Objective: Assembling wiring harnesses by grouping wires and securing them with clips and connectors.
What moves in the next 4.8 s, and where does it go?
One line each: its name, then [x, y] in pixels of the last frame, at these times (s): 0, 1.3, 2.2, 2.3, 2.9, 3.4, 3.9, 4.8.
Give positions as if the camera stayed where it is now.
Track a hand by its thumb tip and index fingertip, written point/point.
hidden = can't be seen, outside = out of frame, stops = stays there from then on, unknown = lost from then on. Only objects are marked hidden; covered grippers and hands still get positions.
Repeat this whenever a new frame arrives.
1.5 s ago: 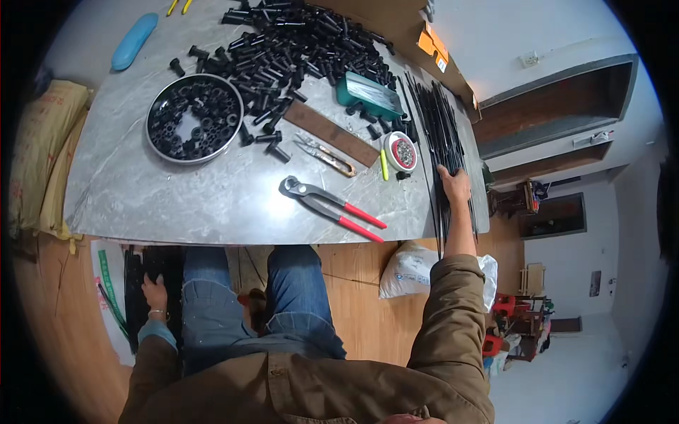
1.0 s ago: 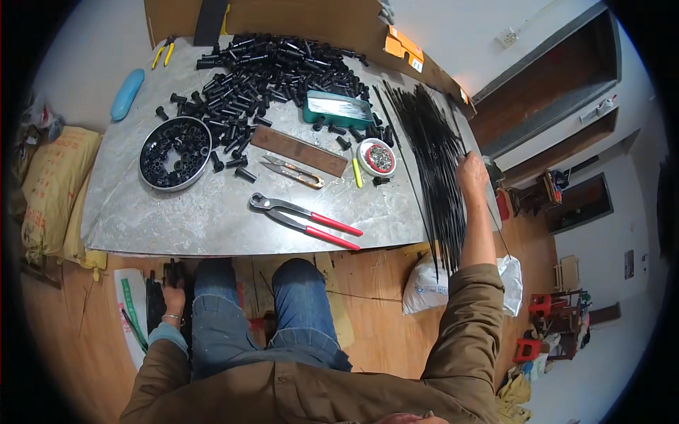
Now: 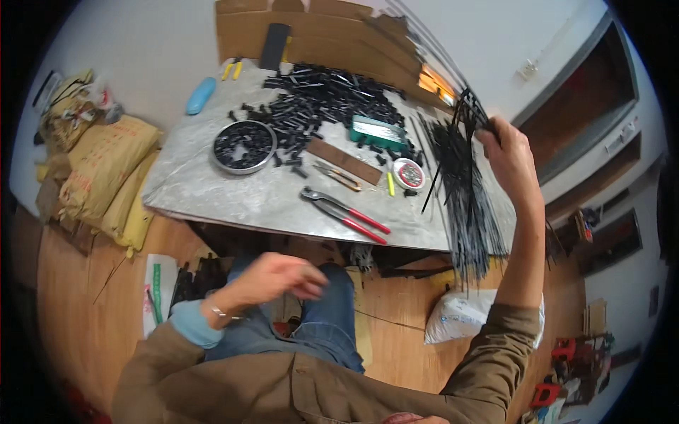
bundle of thin black rods: [470, 119] [298, 100] [333, 172] [321, 172] [332, 189] [328, 206] [326, 198] [328, 197]
left hand: [310, 269]/[322, 282] [310, 44]/[321, 50] [351, 194]/[373, 192] [333, 199]/[359, 197] [335, 217]/[343, 219] [319, 257]/[345, 203] [346, 169]/[360, 165] [348, 164]/[354, 164]
right hand: [485, 132]/[492, 135] [305, 198]/[294, 191] [324, 192]/[319, 169] [325, 196]/[319, 185] [359, 116]/[344, 109] [322, 190]/[311, 188] [321, 202]/[318, 186] [334, 250]/[338, 232]

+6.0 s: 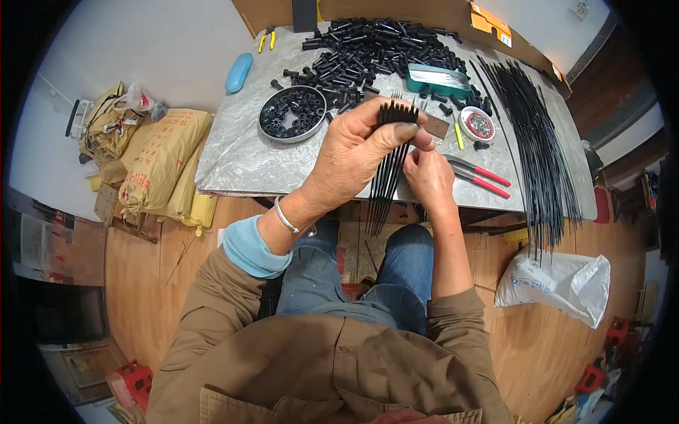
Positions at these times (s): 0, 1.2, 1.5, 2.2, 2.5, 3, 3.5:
thin silver wire pin: hidden hidden hidden hidden [429, 69] [429, 113] [434, 114]
left hand: [411, 128]/[420, 119] [406, 140]/[414, 125] [405, 154]/[416, 140] [401, 139]/[412, 130] [408, 134]/[419, 126] [406, 126]/[417, 118] [415, 128]/[426, 122]
right hand: [401, 152]/[413, 163] [418, 112]/[437, 107] [387, 118]/[396, 103] [428, 80]/[431, 75] [440, 62]/[443, 59] [460, 132]/[449, 116] [464, 130]/[452, 114]

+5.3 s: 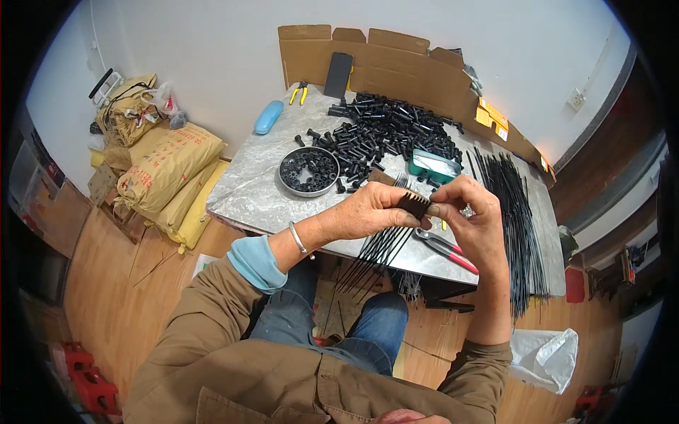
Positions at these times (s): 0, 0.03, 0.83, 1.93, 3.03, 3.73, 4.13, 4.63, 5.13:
thin silver wire pin: [422, 198] [422, 198] [409, 196] [470, 194] [448, 276] [406, 262] [392, 264] [383, 255] [379, 253]
left hand: [415, 221]/[429, 218] [415, 221]/[429, 218] [408, 227]/[419, 214] [384, 276]/[402, 226] [375, 279]/[396, 230] stops
right hand: [435, 208]/[440, 201] [435, 207]/[439, 200] [412, 205]/[423, 196] [427, 168]/[428, 167] [427, 191]/[424, 185] [418, 189]/[416, 187] stops

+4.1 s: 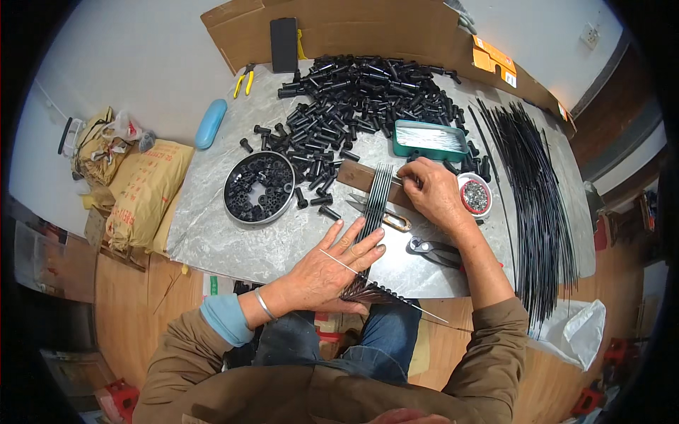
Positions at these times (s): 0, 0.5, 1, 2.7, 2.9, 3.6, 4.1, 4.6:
thin silver wire pin: [384, 289] [370, 279] [366, 278] hidden hidden hidden [442, 263] [444, 267]
thin silver wire pin: [394, 178] [391, 178] [389, 176] [398, 169] [396, 168] [408, 180] [404, 181] [425, 133]
right hand: [410, 179]/[407, 175] [408, 178]/[405, 174] [408, 173]/[404, 170] [404, 171]/[404, 168] [407, 168]/[407, 164] [425, 171]/[421, 166] [417, 175]/[415, 169] [431, 128]/[434, 125]

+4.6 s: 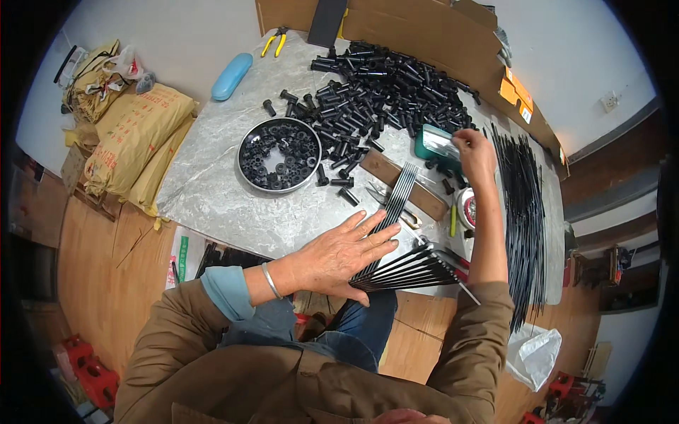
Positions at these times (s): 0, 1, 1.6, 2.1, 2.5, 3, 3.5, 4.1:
bundle of thin black rods: [377, 246] [376, 255] [376, 255] [377, 255] [378, 253] [377, 253] [289, 215] [308, 341]
thin silver wire pin: [447, 268] [421, 298] [424, 298] [431, 295] [435, 294] [437, 278] hidden hidden
thin silver wire pin: hidden [419, 184] [418, 183] [415, 179] [413, 177] [404, 176] hidden hidden
left hand: [363, 301]/[393, 243] [356, 311]/[394, 254] [358, 311]/[395, 253] [359, 310]/[393, 253] [361, 310]/[394, 251] [361, 309]/[394, 253] [339, 237]/[382, 187] [311, 352]/[307, 342]
right hand: [453, 140]/[455, 138] [451, 202]/[448, 195] [449, 200]/[444, 192] [442, 190]/[438, 184] [439, 187]/[434, 184] [418, 204]/[409, 185] [353, 292]/[337, 282] [328, 354]/[330, 351]

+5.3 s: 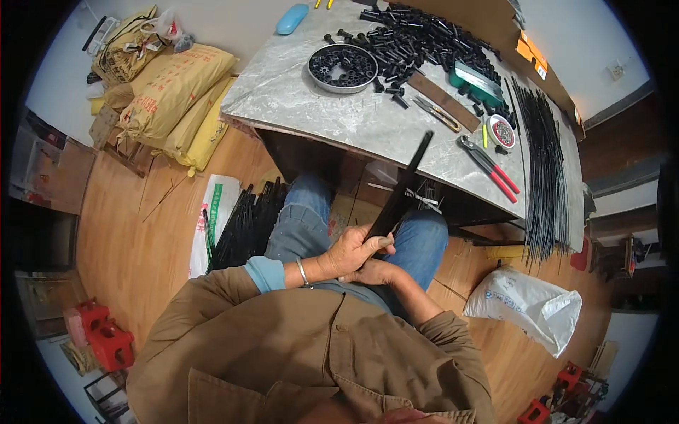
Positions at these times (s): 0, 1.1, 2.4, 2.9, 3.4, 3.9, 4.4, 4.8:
bundle of thin black rods: [390, 212] [377, 265] [377, 269] [379, 265] [389, 247] [397, 231] [402, 243] [396, 243]
thin silver wire pin: [418, 197] [411, 201] [418, 211] [430, 216] [430, 206] [432, 202] [438, 213] [432, 211]
black plastic tube connector: hidden hidden hidden hidden hidden [370, 4] [411, 53] [425, 150]
left hand: [388, 240]/[389, 240] [411, 214]/[418, 206] [408, 221]/[418, 216] [405, 228]/[412, 220] [379, 29]/[380, 29] [373, 20]/[368, 19] [403, 60]/[407, 50] [417, 163]/[418, 150]
right hand: [342, 285]/[337, 269] [558, 245]/[526, 213] [437, 214]/[435, 220] [396, 250]/[391, 229] [405, 215]/[396, 211] [412, 207]/[403, 207] [415, 216]/[405, 213] [409, 214]/[397, 216]

